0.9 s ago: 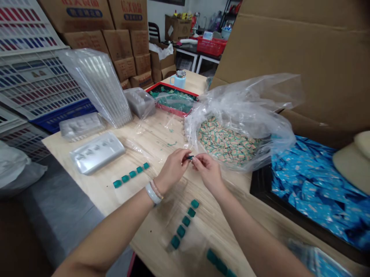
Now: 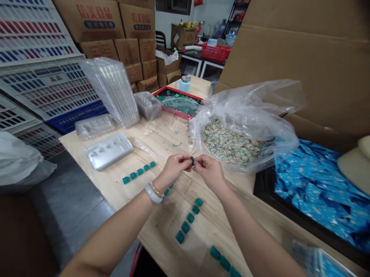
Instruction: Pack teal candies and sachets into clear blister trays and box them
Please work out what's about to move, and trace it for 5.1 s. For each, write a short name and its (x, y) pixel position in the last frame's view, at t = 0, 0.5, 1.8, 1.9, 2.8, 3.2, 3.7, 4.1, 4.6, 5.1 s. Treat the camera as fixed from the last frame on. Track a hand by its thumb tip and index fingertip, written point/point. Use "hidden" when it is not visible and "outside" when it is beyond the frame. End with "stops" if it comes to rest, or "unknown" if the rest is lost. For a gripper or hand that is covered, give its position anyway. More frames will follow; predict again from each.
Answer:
small teal candy: (192, 161) (197, 166) (208, 187) (210, 186) (224, 202) (225, 199) (219, 192) (222, 195) (226, 181) (225, 182)
left hand: (194, 162)/(195, 159) (197, 168)/(199, 165) (208, 183)/(199, 191) (209, 182)/(200, 190) (219, 194)/(214, 202) (225, 201)/(221, 203) (212, 184)/(215, 190) (220, 188)/(220, 193) (218, 181)/(224, 180) (222, 183)/(225, 182)
right hand: (193, 163)/(192, 165) (200, 168)/(197, 173) (211, 187)/(209, 190) (214, 186)/(211, 189) (219, 207)/(225, 209) (226, 197)/(225, 199) (223, 195)/(222, 197) (223, 202)/(220, 193) (228, 186)/(225, 183) (228, 188)/(225, 182)

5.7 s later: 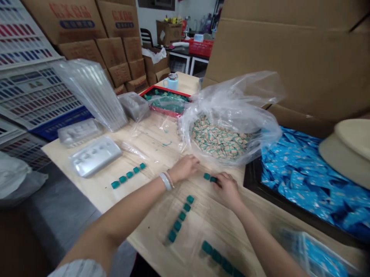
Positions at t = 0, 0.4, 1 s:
clear plastic sheet: (156, 125) (158, 130) (165, 130)
left hand: (194, 169)/(198, 165) (136, 142)/(129, 134) unknown
right hand: (215, 183)/(214, 178) (181, 155)/(184, 155) (159, 136)/(160, 136)

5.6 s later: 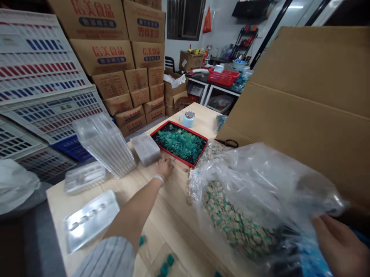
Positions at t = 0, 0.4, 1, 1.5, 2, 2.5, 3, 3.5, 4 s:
left hand: (172, 164)/(170, 160) (174, 159)/(173, 158) (181, 168)/(181, 169) (177, 167)/(178, 168) (188, 178)/(188, 178) unknown

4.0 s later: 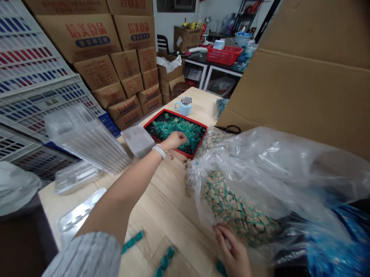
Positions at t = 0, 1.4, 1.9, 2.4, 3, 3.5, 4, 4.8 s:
left hand: (186, 139)/(185, 142) (190, 165)/(188, 159) (187, 217)/(202, 213) outside unknown
right hand: (219, 233)/(213, 230) (219, 249)/(215, 244) (215, 220)/(217, 200) outside unknown

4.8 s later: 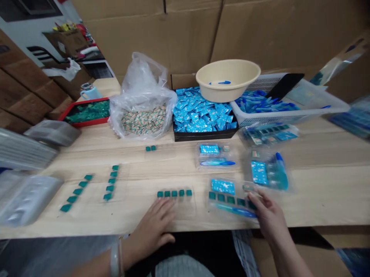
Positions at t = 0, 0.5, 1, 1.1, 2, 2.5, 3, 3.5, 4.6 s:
clear blister strip of five teal candies: (231, 200) (220, 198) (220, 198) (220, 198) (220, 198) hidden hidden hidden hidden
clear blister strip of five teal candies: (175, 194) (183, 195) (213, 157) (215, 156) (228, 145) (218, 197) stops
clear blister strip of five teal candies: (112, 182) (112, 182) (112, 182) (112, 182) (112, 182) (112, 182) (112, 182) (112, 182) (108, 189)
clear blister tray with blue sachet and pen: (231, 199) (219, 195) (219, 195) (219, 195) (219, 195) hidden hidden hidden hidden
clear blister tray with blue sachet and pen: (215, 155) (215, 155) (214, 156) (216, 155) (228, 143) (217, 194) stops
clear blister tray with blue sachet and pen: hidden hidden hidden hidden hidden (213, 153) (211, 149) (210, 149) (194, 158)
left hand: (173, 234)/(179, 212) (161, 208)/(168, 207) (205, 151)/(204, 147) (204, 151)/(202, 146) (212, 139)/(211, 130) (211, 171)/(212, 159) (212, 162)/(216, 155) (211, 161)/(215, 155) (127, 217)/(123, 193)
right hand: (249, 192)/(249, 186) (192, 210)/(187, 196) (232, 153)/(234, 156) (231, 154)/(231, 157) (251, 139)/(247, 136) (230, 155)/(228, 149) (225, 142)/(222, 144) (223, 143)/(222, 144) (144, 180)/(139, 179)

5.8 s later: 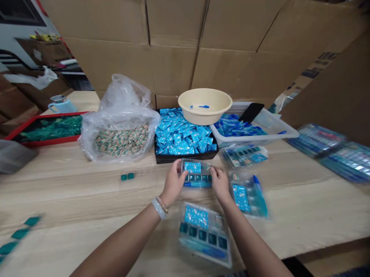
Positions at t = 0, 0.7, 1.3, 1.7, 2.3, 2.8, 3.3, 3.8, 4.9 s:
clear blister strip of five teal candies: (198, 178) (203, 232) (205, 242) stops
clear blister strip of five teal candies: (14, 240) (14, 240) (24, 244) (59, 238) (130, 209) (225, 177) (175, 180) (176, 182) (187, 166)
clear blister tray with blue sachet and pen: (197, 174) (203, 230) (205, 238) stops
clear blister tray with blue sachet and pen: hidden (190, 178) (185, 179) (180, 184) (170, 196) (173, 186) (172, 187) (172, 184) (183, 170)
left hand: (186, 172)/(181, 161) (184, 222)/(185, 210) outside/(7, 268) outside (64, 238)/(76, 217) (175, 203)/(176, 202) (165, 179)/(163, 178) (164, 185)/(161, 176) (170, 168)/(170, 166)
right hand: (212, 169)/(210, 169) (221, 217)/(223, 211) (170, 174)/(180, 173) (171, 198)/(168, 200) (147, 230)/(136, 219) (238, 199)/(232, 191) (188, 181)/(191, 177) (187, 180)/(188, 182) (203, 162)/(200, 160)

